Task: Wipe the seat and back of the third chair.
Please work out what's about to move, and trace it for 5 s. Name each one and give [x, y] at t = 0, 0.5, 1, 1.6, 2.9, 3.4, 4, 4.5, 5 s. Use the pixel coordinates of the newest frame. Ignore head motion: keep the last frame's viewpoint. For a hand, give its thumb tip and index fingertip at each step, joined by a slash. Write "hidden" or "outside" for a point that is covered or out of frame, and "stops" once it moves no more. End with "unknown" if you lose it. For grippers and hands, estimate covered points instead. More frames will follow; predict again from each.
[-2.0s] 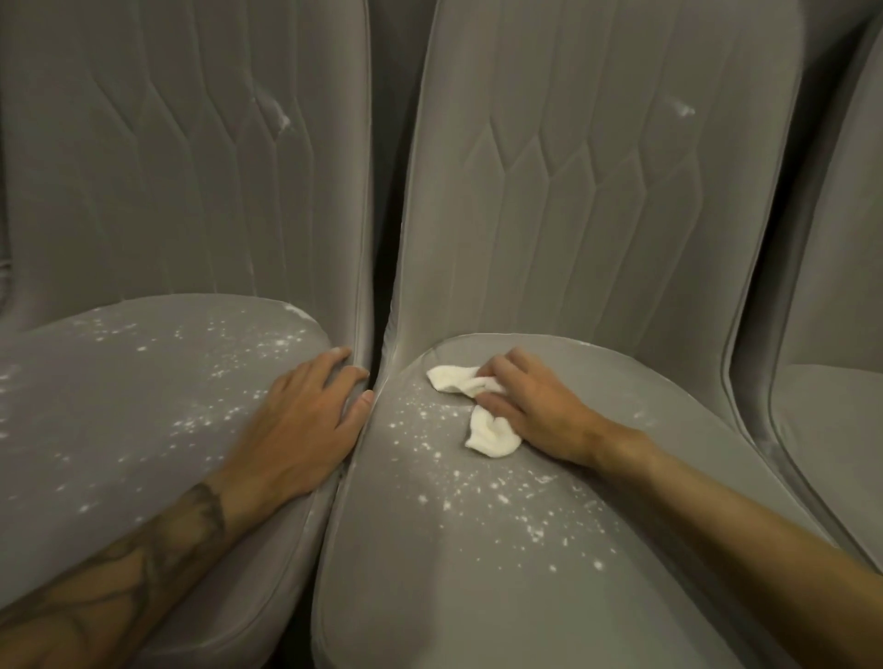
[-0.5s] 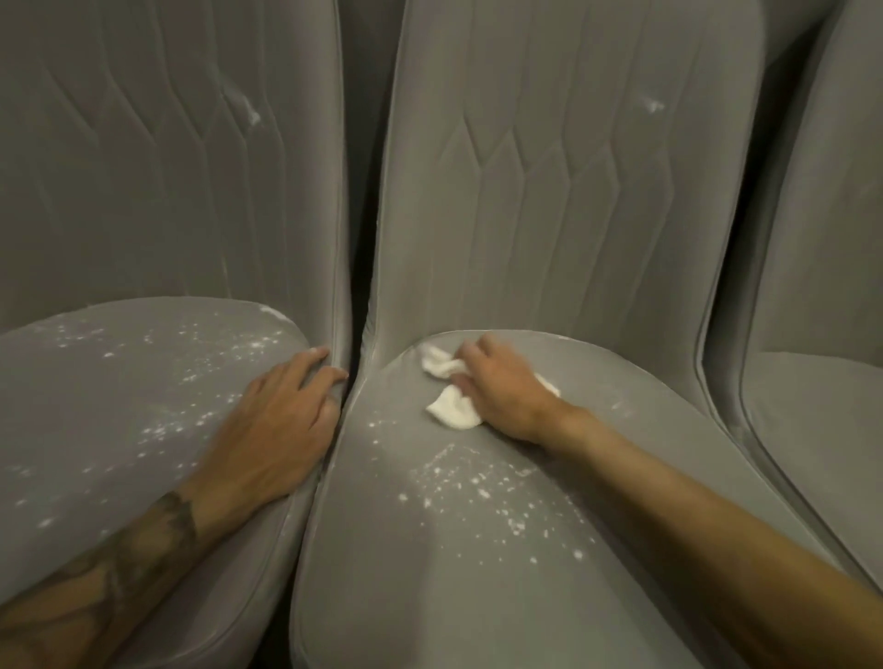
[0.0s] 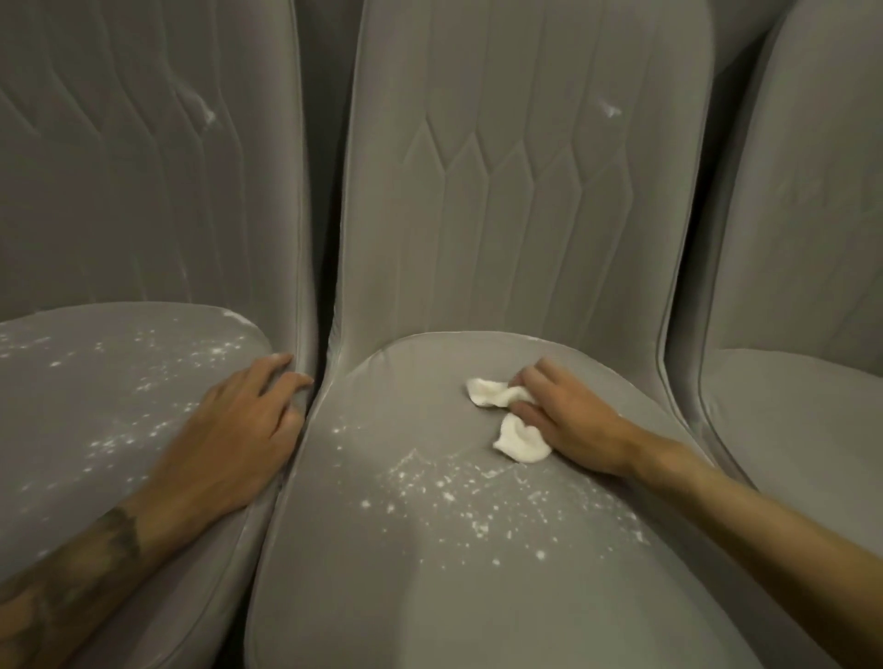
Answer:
white cleaning wipe: [516, 418] [549, 412] [550, 375] [378, 399] [367, 480] [417, 411] [408, 463] [497, 449] [552, 420]
right hand: [515, 404]/[512, 393] [550, 396]/[551, 383] [564, 358]/[575, 356] [379, 386]/[382, 372] [349, 449]/[351, 441] [415, 387]/[427, 382] [401, 439]/[407, 426] [490, 425]/[489, 415] [551, 398]/[553, 388]

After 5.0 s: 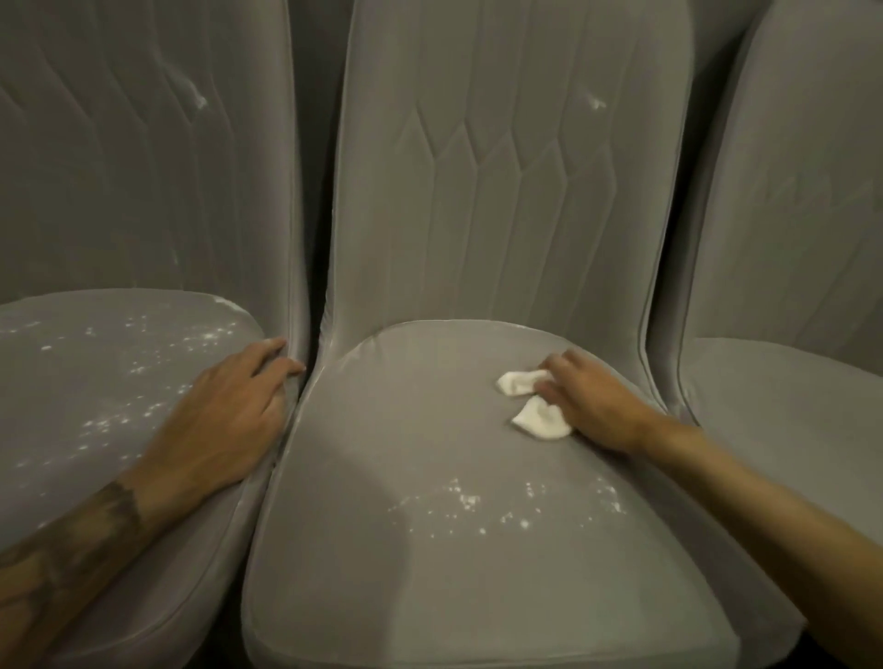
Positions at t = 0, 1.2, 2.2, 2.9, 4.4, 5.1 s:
white cleaning wipe: [538, 403] [605, 420] [570, 532] [495, 423] [342, 426] [327, 563]
right hand: [537, 381]/[539, 372] [612, 396]/[612, 392] [569, 502]/[561, 491] [505, 399]/[510, 393] [341, 395]/[348, 385] [304, 521]/[302, 506]

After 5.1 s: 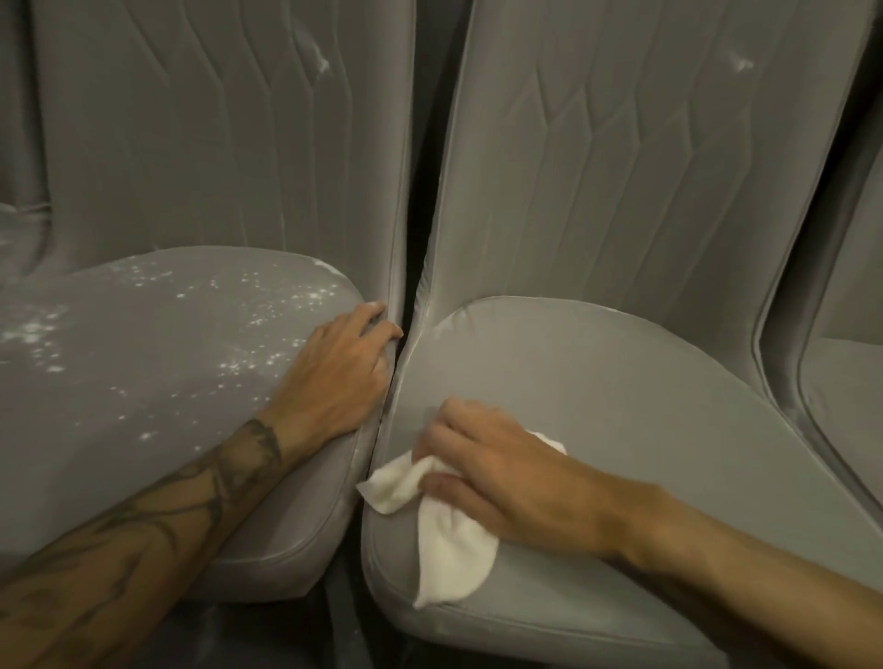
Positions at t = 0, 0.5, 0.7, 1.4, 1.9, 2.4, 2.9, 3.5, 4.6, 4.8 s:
white cleaning wipe: [441, 517] [510, 487] [499, 461] [602, 428] [693, 464] [778, 485] [758, 553] [531, 571] [410, 426] [464, 330]
left hand: [379, 349]/[395, 335] [380, 350]/[393, 336] [377, 347]/[392, 334] [381, 347]/[394, 338] [381, 350]/[393, 339] [384, 352]/[390, 342] [379, 350]/[392, 340] [386, 353]/[396, 340] [349, 362]/[359, 349] [353, 361]/[366, 346]
right hand: [422, 476]/[415, 462] [500, 445]/[494, 431] [493, 426]/[494, 413] [607, 402]/[605, 387] [704, 440]/[705, 433] [799, 472]/[804, 466] [777, 520]/[770, 518] [546, 531]/[547, 512] [410, 392]/[418, 382] [482, 309]/[491, 307]

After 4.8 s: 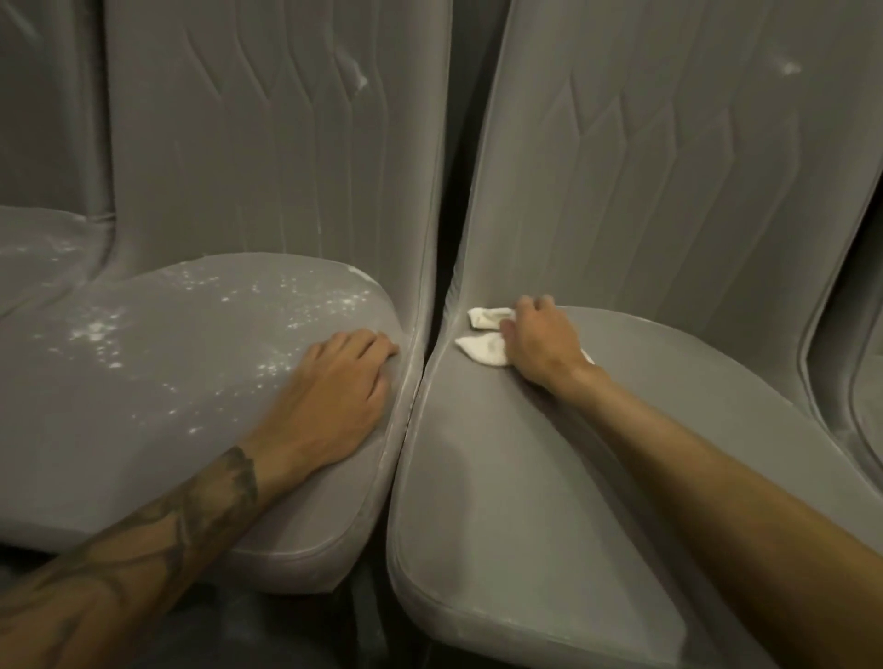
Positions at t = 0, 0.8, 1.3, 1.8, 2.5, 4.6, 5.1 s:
white cleaning wipe: [491, 338] [447, 386] [440, 384] [417, 446] [423, 609] outside [834, 517]
right hand: [509, 318]/[519, 316] [447, 356]/[448, 351] [443, 356]/[446, 349] [410, 413]/[418, 410] [396, 566]/[414, 545] [828, 611]/[833, 638] [856, 490]/[867, 467]

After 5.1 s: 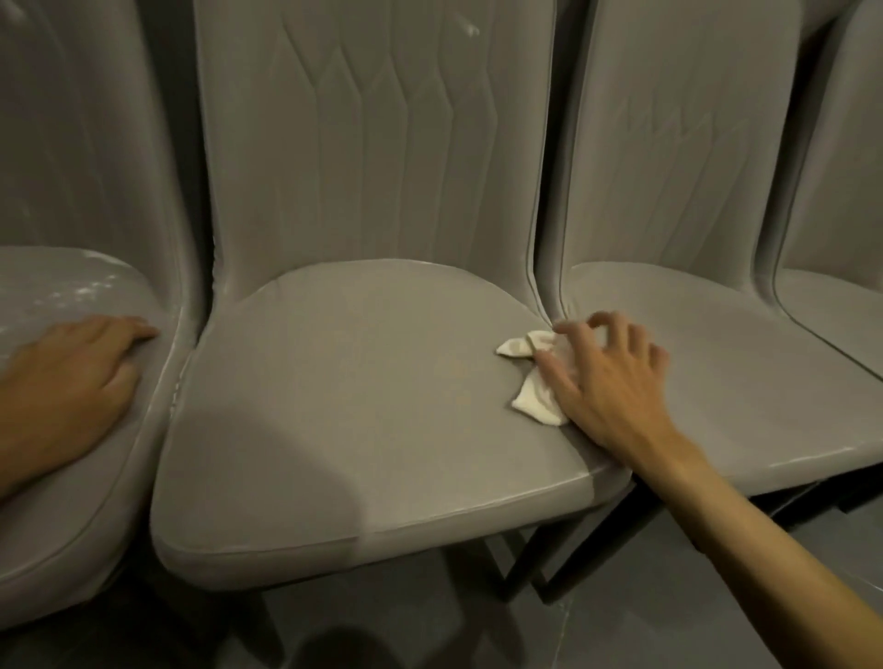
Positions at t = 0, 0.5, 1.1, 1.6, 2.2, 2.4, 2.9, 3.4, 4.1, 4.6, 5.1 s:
white cleaning wipe: [541, 377] [496, 312] [440, 263] [410, 258] [423, 257] [370, 255] [287, 263] [254, 290] [260, 299] [305, 266] outside
left hand: [118, 370]/[136, 341] [196, 298]/[212, 290] [211, 290]/[197, 292] [208, 297]/[198, 297] [209, 298]/[201, 293] [206, 298]/[199, 295] [203, 294]/[197, 296] [204, 311]/[201, 298] [196, 292]/[196, 298] [212, 247]/[209, 233] outside
right hand: [546, 353]/[556, 337] [502, 293]/[507, 290] [407, 263]/[429, 264] [383, 254]/[393, 255] [398, 260]/[409, 259] [330, 259]/[341, 256] [258, 276]/[267, 279] [227, 310]/[234, 309] [241, 317]/[246, 312] [288, 273]/[293, 275] outside

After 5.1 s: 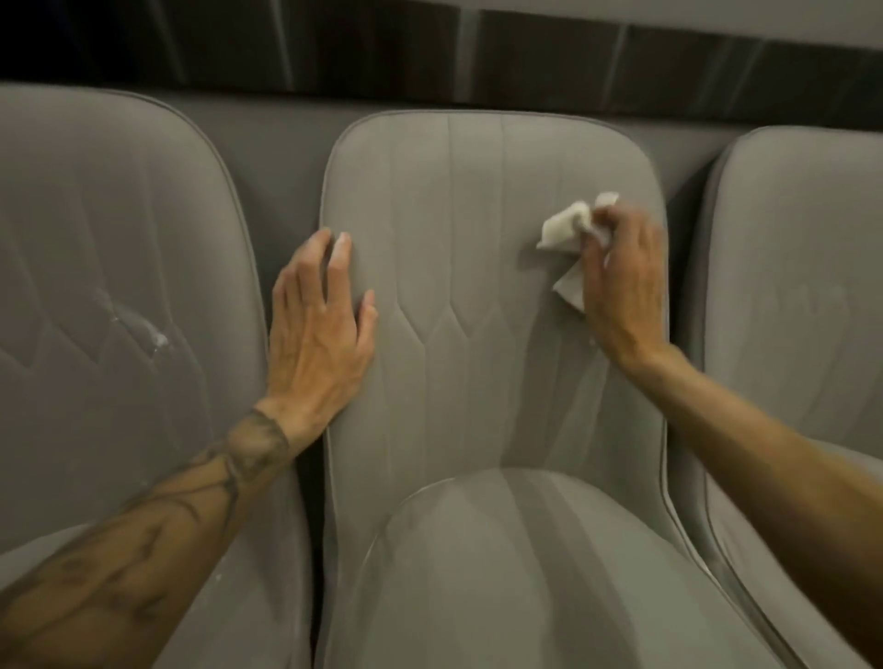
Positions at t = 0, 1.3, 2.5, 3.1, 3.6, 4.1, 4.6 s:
white cleaning wipe: [577, 246] [609, 223] [545, 426] [539, 215] [533, 144] [504, 199] [499, 246]
right hand: [592, 237]/[598, 221] [623, 234]/[631, 206] [564, 432]/[548, 398] [545, 223]/[559, 193] [544, 145]/[560, 134] [516, 196]/[533, 188] [508, 242]/[525, 246]

